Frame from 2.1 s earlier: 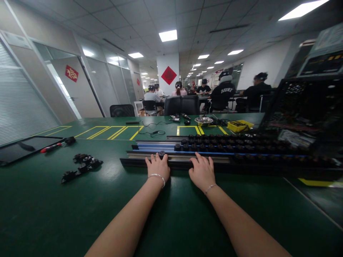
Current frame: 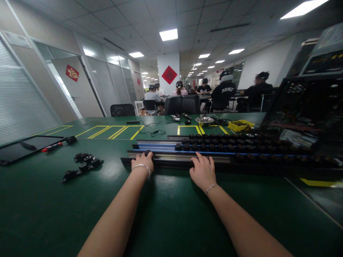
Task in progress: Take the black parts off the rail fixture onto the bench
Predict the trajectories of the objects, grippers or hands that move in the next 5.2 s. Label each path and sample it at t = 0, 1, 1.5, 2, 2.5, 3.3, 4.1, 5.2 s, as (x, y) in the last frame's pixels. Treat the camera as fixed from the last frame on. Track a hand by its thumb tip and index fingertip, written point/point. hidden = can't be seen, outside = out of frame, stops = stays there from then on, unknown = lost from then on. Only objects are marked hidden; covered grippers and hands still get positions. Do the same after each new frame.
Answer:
black plastic clip part: (147, 153) (143, 153) (139, 153) (135, 153) (130, 154) (129, 153) (124, 152) (107, 164)
left hand: (149, 164)/(152, 156) (146, 163)/(148, 156) (145, 163)/(144, 155) (141, 162)/(141, 155) (136, 160)/(136, 154) (133, 158)/(132, 153) (128, 159)/(130, 151) unknown

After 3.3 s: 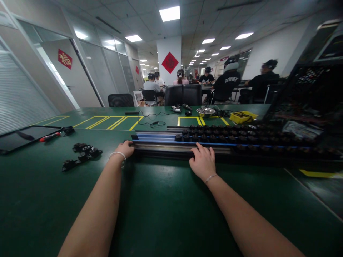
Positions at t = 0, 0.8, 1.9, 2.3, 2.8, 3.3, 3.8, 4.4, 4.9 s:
black plastic clip part: (128, 143) (122, 142) (106, 153) (98, 159) stops
black plastic clip part: (236, 150) (236, 150) (236, 150) (236, 150) (236, 150) (234, 148) (232, 146) (227, 146) (223, 146)
right hand: (194, 158)/(191, 151) (194, 158)/(191, 152) (195, 158)/(191, 152) (194, 158)/(191, 152) (203, 150)/(204, 143) (219, 149)/(228, 142) (222, 150)/(231, 142) (221, 150)/(230, 141) (219, 150)/(227, 141)

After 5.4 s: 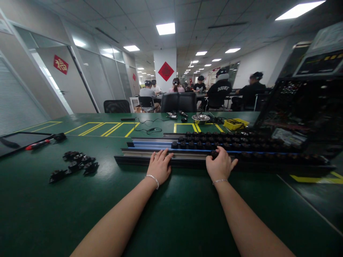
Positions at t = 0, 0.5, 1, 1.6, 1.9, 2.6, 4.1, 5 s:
black plastic clip part: (215, 153) (211, 153) (208, 154) (202, 154) (199, 154) (194, 154) (184, 155) (178, 155)
right hand: (212, 157)/(217, 147) (209, 157)/(212, 148) (206, 157)/(208, 149) (203, 158)/(203, 150) (201, 158)/(201, 150) (198, 159)/(196, 152) (189, 164)/(186, 152) (185, 170)/(179, 153)

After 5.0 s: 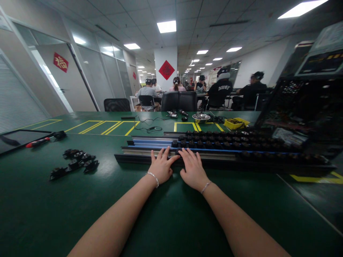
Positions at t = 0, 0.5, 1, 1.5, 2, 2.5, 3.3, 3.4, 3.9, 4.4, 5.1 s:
black plastic clip part: (178, 153) (174, 153) (173, 153) (174, 152) (173, 152) (172, 151) (166, 151) (165, 151) (160, 151) (158, 150) (154, 150)
left hand: (169, 169)/(179, 156) (170, 170)/(179, 155) (169, 170)/(178, 156) (169, 170)/(179, 155) (169, 170)/(177, 154) (170, 167)/(177, 154) (166, 164)/(172, 152) (166, 163)/(171, 152) (162, 161)/(166, 152) (160, 162)/(164, 151) (156, 161)/(160, 151)

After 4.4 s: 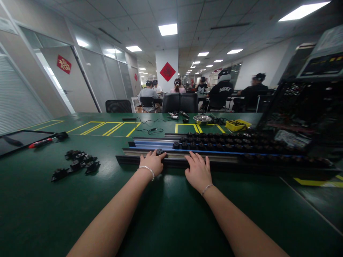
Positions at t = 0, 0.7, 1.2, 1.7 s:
black plastic clip part: (159, 152) (155, 151) (151, 151) (147, 151)
left hand: (161, 164)/(165, 153) (157, 163)/(161, 153) (154, 162)/(157, 152) (149, 160)/(153, 152)

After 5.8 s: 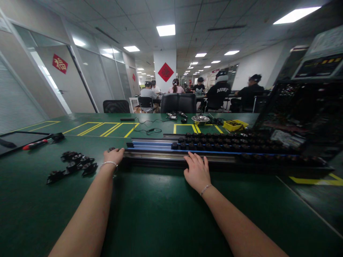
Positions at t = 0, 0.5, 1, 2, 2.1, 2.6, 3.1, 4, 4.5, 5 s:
black plastic clip part: (108, 156) (94, 163) stops
black plastic clip part: (239, 157) (239, 157) (239, 157) (239, 157) (239, 157) (239, 158) (237, 157) (232, 157) (230, 157) (228, 157)
right hand: (188, 168)/(184, 158) (189, 168)/(184, 158) (188, 168)/(184, 158) (212, 158)/(211, 147) (227, 159)/(233, 148) (234, 160)/(244, 153) (232, 160)/(241, 152) (231, 161)/(234, 152) (229, 160)/(231, 153) (228, 160)/(228, 153)

